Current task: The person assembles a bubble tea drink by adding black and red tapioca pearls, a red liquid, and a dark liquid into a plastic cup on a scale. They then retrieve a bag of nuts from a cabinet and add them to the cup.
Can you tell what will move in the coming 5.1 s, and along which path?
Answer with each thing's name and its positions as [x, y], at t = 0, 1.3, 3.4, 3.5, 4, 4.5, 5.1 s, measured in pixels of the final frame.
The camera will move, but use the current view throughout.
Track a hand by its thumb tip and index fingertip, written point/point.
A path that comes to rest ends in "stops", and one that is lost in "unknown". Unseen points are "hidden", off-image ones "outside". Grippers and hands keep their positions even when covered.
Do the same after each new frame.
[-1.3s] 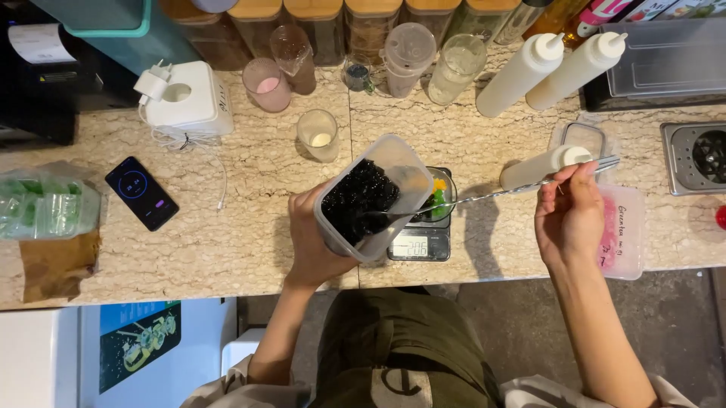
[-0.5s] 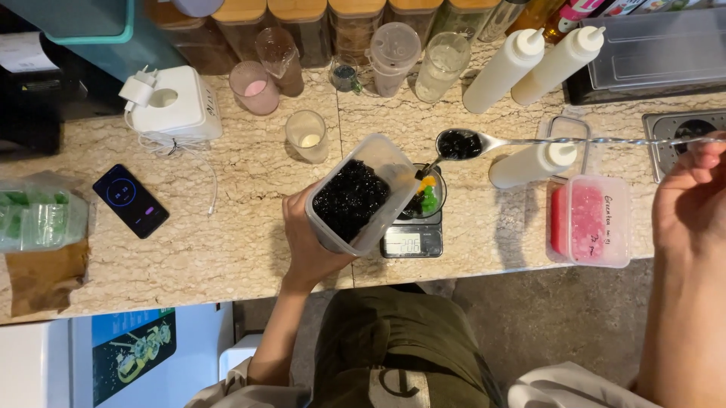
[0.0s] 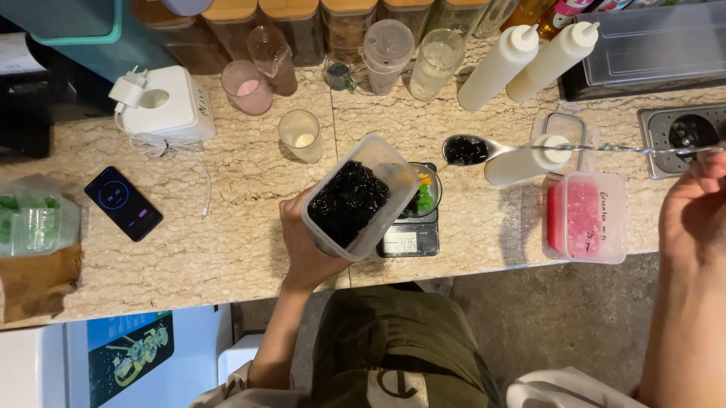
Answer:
clear tub of black pearls: [360, 198] [328, 201] [295, 207] stops
long twisted metal bar spoon: [596, 148] [540, 210] hidden hidden hidden hidden hidden
left hand: [369, 246]/[324, 188] [339, 246]/[278, 202] [281, 266]/[217, 239] [271, 279]/[242, 272] [541, 276]/[526, 288] [672, 185]/[643, 175] [654, 159]/[633, 172]
right hand: outside [608, 225]/[571, 218] unknown

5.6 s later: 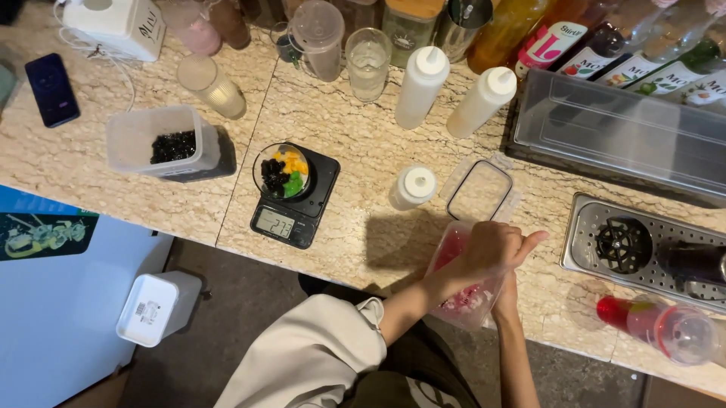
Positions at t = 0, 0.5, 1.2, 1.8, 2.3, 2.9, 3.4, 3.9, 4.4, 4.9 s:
long twisted metal bar spoon: hidden hidden hidden hidden [457, 2] outside [598, 165] [632, 309] [571, 333] [572, 344]
clear lid with handwriting: [467, 283] [402, 314] [382, 252] stops
left hand: [546, 242]/[513, 259] [357, 312]/[365, 296] [354, 299]/[352, 268] [297, 313]/[281, 316] [303, 323]/[291, 326] [421, 340]/[414, 273] [433, 272]/[436, 245] [443, 262]/[455, 239] [434, 256]/[438, 277] [430, 272]/[434, 271]
right hand: [510, 260]/[504, 251] [489, 267]/[507, 252] [291, 263]/[284, 245] [430, 199]/[428, 190] outside outside outside outside [606, 345]/[587, 336] [628, 360]/[607, 354]

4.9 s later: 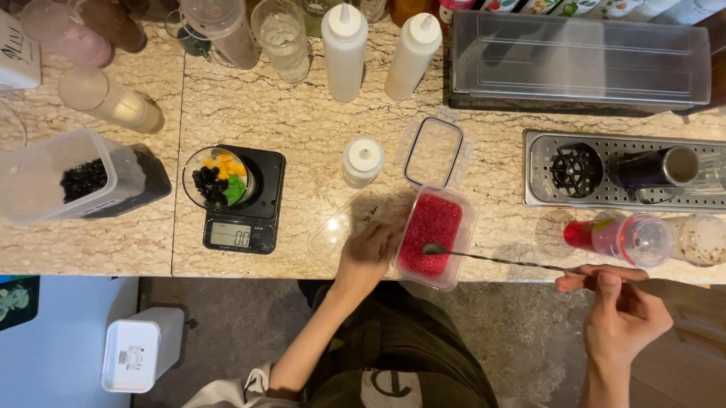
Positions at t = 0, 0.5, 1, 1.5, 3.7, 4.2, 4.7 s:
long twisted metal bar spoon: [550, 267] [568, 257] [533, 248] [525, 248] hidden hidden hidden
clear tub of red pearls: [434, 237] [430, 236] [430, 236] [430, 236] outside outside outside
left hand: [401, 236]/[405, 234] [464, 244]/[470, 230] [369, 249]/[366, 244] [359, 250]/[360, 247] outside outside outside
right hand: [604, 267]/[584, 267] [606, 249]/[590, 265] [564, 247]/[551, 254] [563, 245]/[551, 253] unknown

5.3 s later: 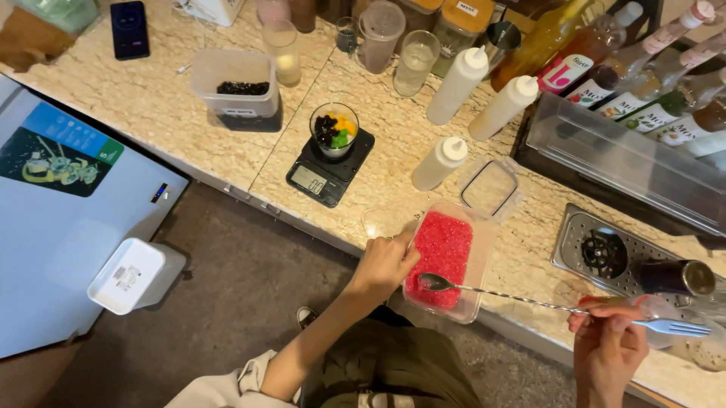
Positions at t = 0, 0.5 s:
long twisted metal bar spoon: [561, 307] [565, 291]
clear tub of red pearls: [447, 261] [466, 244]
left hand: [413, 248]/[422, 223] [437, 241]/[443, 210]
right hand: [618, 315]/[597, 313] [615, 297]/[602, 296]

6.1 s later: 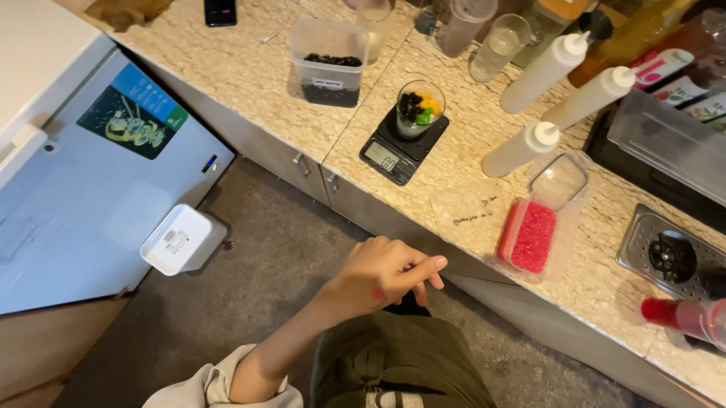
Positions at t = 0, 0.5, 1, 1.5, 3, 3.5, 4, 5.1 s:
long twisted metal bar spoon: hidden hidden outside [680, 277] [479, 159] [443, 154] [467, 140] [507, 96]
clear tub of red pearls: [533, 238] [533, 238] [533, 238] [544, 237] [356, 179] [306, 119] [333, 112] [314, 108]
left hand: [444, 261]/[437, 291] [501, 245]/[490, 274] [515, 234]/[497, 218] [512, 230]/[510, 244] [319, 157]/[339, 135] [265, 108]/[292, 88] [296, 92]/[317, 80] [277, 92]/[289, 82]

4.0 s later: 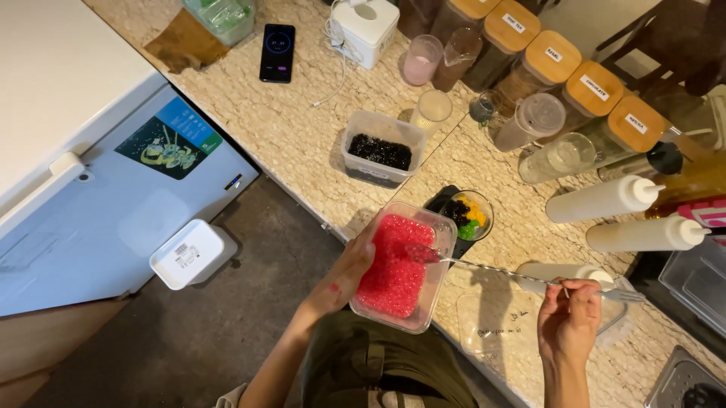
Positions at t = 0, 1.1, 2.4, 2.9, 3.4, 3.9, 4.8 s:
long twisted metal bar spoon: [526, 278] [593, 279] [520, 287] [530, 284] [516, 284] [505, 275] [609, 284]
clear tub of red pearls: [403, 266] [381, 251] [399, 267] [398, 262] [383, 258] [381, 254] [392, 241]
left hand: [369, 248]/[385, 209] [347, 236]/[355, 200] [364, 253]/[373, 219] [363, 241]/[374, 206] [350, 244]/[359, 201] [342, 242]/[355, 198] [355, 230]/[364, 186]
right hand: [586, 284]/[574, 285] [632, 291]/[608, 288] [563, 287]/[546, 290] [586, 294]/[571, 295] [562, 289]/[545, 289] [558, 282]/[547, 286] [658, 298]/[635, 293]

